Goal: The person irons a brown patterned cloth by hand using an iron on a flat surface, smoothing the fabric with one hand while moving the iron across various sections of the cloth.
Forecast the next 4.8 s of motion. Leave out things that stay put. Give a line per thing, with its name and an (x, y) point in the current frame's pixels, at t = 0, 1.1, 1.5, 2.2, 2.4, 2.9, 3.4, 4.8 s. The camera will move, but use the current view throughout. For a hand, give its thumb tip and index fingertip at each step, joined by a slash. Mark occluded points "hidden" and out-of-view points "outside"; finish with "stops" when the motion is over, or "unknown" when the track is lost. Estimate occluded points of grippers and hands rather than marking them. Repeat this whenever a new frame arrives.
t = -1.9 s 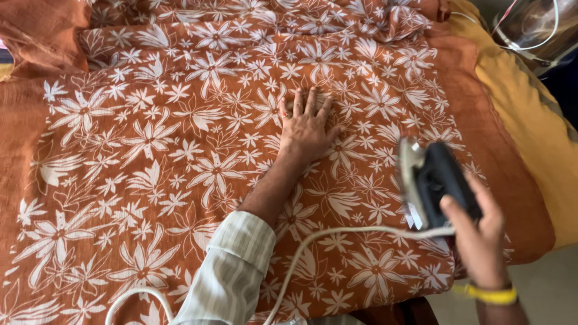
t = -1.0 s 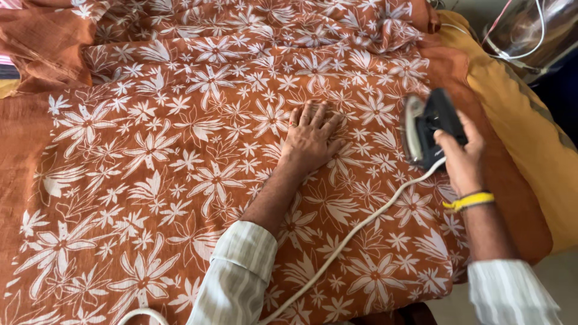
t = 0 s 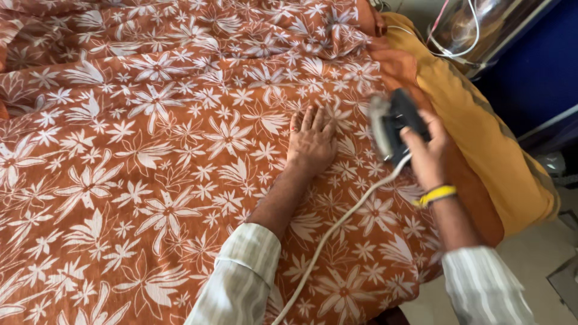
black and silver corded iron: (396, 126) (433, 151) (438, 143) (440, 202) (456, 213) (433, 232) (406, 209) (304, 259)
left hand: (337, 133)/(334, 113) (338, 147)/(324, 113) (321, 175)/(311, 140) (354, 215)/(357, 183) (349, 210)/(353, 181) (356, 289)/(342, 221) (320, 280)/(301, 210) (225, 198)/(223, 168)
right hand: (407, 131)/(417, 114) (444, 154)/(454, 135) (450, 145)/(461, 126) (464, 211)/(472, 186) (476, 226)/(485, 202) (464, 239)/(463, 208) (436, 214)/(433, 187) (338, 268)/(318, 241)

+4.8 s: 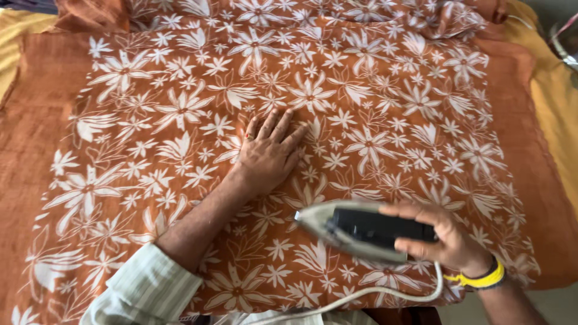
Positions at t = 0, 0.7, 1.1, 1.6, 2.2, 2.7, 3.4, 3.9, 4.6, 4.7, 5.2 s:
black and silver corded iron: (366, 230) (311, 212) (289, 189) (264, 130) (207, 132) (174, 145) (159, 154) (223, 115) (284, 102) (285, 115) (304, 149)
left hand: (303, 151)/(306, 122) (256, 125)/(255, 95) (242, 119)/(239, 91) (159, 129)/(150, 102) (111, 139)/(102, 110) (91, 137)/(76, 110) (75, 132)/(65, 111) (146, 142)/(140, 112) (170, 151)/(157, 115) (169, 151)/(158, 114) (200, 176)/(196, 132)
right hand: (400, 249)/(387, 218) (342, 229)/(327, 199) (320, 199)/(306, 168) (278, 128)/(278, 97) (220, 137)/(214, 105) (189, 147)/(187, 120) (171, 153)/(167, 129) (237, 120)/(236, 91) (301, 99)/(302, 77) (304, 113)/(301, 88) (327, 152)/(324, 129)

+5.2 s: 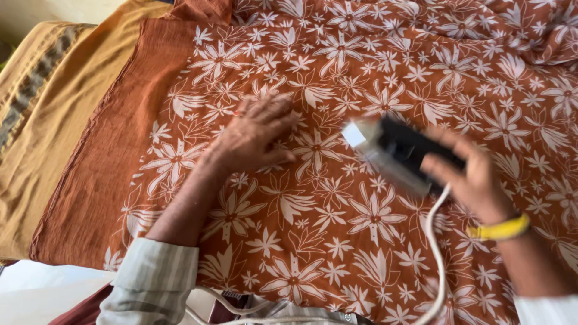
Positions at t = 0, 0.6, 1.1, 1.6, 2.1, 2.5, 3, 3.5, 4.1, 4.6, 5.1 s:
black and silver corded iron: (402, 153) (399, 234) (385, 262) (318, 163) (254, 127) (196, 219) (108, 246) (126, 226) (159, 168) (90, 117) (107, 90)
left hand: (292, 157)/(296, 115) (302, 157)/(307, 117) (281, 216)/(278, 174) (176, 192)/(154, 160) (136, 197)/(112, 172) (84, 208)/(58, 188) (33, 212)/(38, 191) (114, 193)/(65, 138) (154, 148)/(131, 140) (75, 81)/(50, 80) (93, 60)/(70, 58)
right hand: (427, 163)/(429, 137) (437, 259)/(430, 228) (432, 288)/(413, 253) (342, 166)/(333, 142) (268, 131)/(266, 102) (220, 218)/(200, 196) (160, 212)/(159, 167) (213, 193)/(206, 163) (213, 183)/(204, 144) (209, 188)/(203, 147) (208, 185)/(201, 145)

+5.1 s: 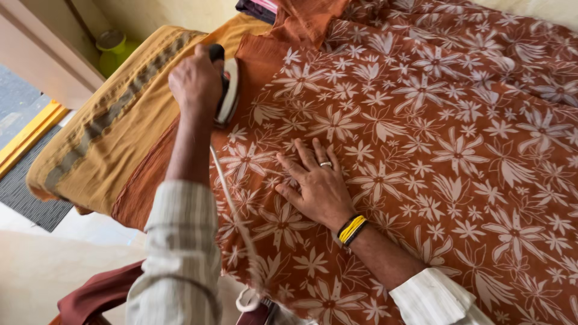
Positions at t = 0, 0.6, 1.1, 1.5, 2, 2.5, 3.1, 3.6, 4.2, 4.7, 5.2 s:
black and silver corded iron: (221, 88) (243, 125) (255, 143) (252, 106) (272, 188) (265, 135) (287, 107) (301, 180) (312, 180) (318, 122) (335, 162)
left hand: (219, 63)/(203, 58) (245, 105)/(227, 102) (257, 118)/(241, 111) (253, 80)/(236, 75) (274, 164)/(258, 159) (270, 109)/(258, 92) (295, 82)/(280, 73) (310, 166)/(292, 156) (318, 155)/(305, 147) (328, 97)/(314, 86) (345, 146)/(329, 140)
right hand: (277, 188)/(281, 152) (279, 180)/(292, 146) (293, 168)/(301, 142) (305, 166)/(308, 143) (317, 163)/(321, 135) (307, 165)/(338, 129) (371, 146)/(381, 125) (394, 135)/(396, 112) (383, 138)/(378, 122) (390, 137)/(391, 114) (404, 131)/(405, 106)

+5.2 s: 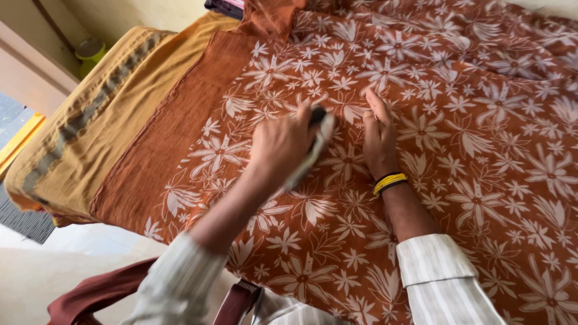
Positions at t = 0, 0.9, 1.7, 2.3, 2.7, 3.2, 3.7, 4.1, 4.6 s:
black and silver corded iron: (309, 144) (330, 109) (362, 112) (381, 147) (387, 152) (421, 136) (426, 222) (460, 133) (483, 192)
left hand: (317, 128)/(302, 125) (340, 86)/(328, 77) (376, 90)/(361, 83) (397, 125)/(378, 123) (405, 134)/(393, 124) (445, 114)/(433, 104) (436, 220)/(418, 201) (490, 119)/(474, 101) (506, 183)/(472, 170)
right hand: (370, 110)/(370, 87) (389, 142)/(393, 129) (421, 144)/(429, 122) (444, 144)/(452, 123) (460, 167)/(476, 143) (490, 174)/(504, 150) (497, 173)/(514, 149) (521, 170)/(537, 150) (557, 191)/(572, 171)

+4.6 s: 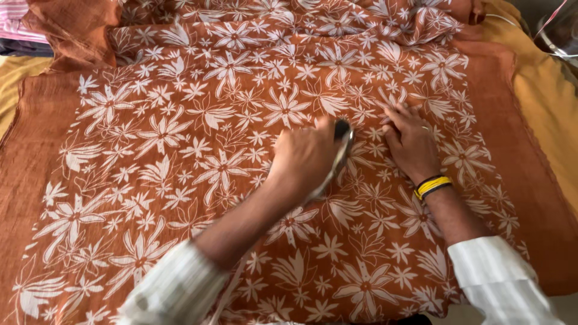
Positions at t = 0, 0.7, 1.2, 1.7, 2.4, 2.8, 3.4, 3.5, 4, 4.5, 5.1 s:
black and silver corded iron: (331, 158) (343, 112) (322, 145) (388, 109) (443, 118) (441, 152) (450, 164) (458, 149) (467, 171) (511, 155) (559, 205)
left hand: (342, 142)/(318, 143) (297, 124)/(292, 107) (290, 120)/(287, 101) (302, 128)/(300, 105) (367, 129)/(362, 102) (377, 139)/(373, 107) (382, 137)/(362, 116) (383, 137)/(364, 112) (385, 138)/(379, 104) (396, 210)/(401, 171) (393, 237)/(396, 187)
right hand: (385, 126)/(387, 106) (361, 137)/(379, 100) (323, 161)/(322, 133) (389, 115)/(403, 83) (452, 125)/(470, 93) (459, 162)/(472, 129) (468, 175)/(480, 141) (476, 159)/(493, 127) (486, 182)/(502, 148) (518, 160)/(544, 132) (572, 213)/outside

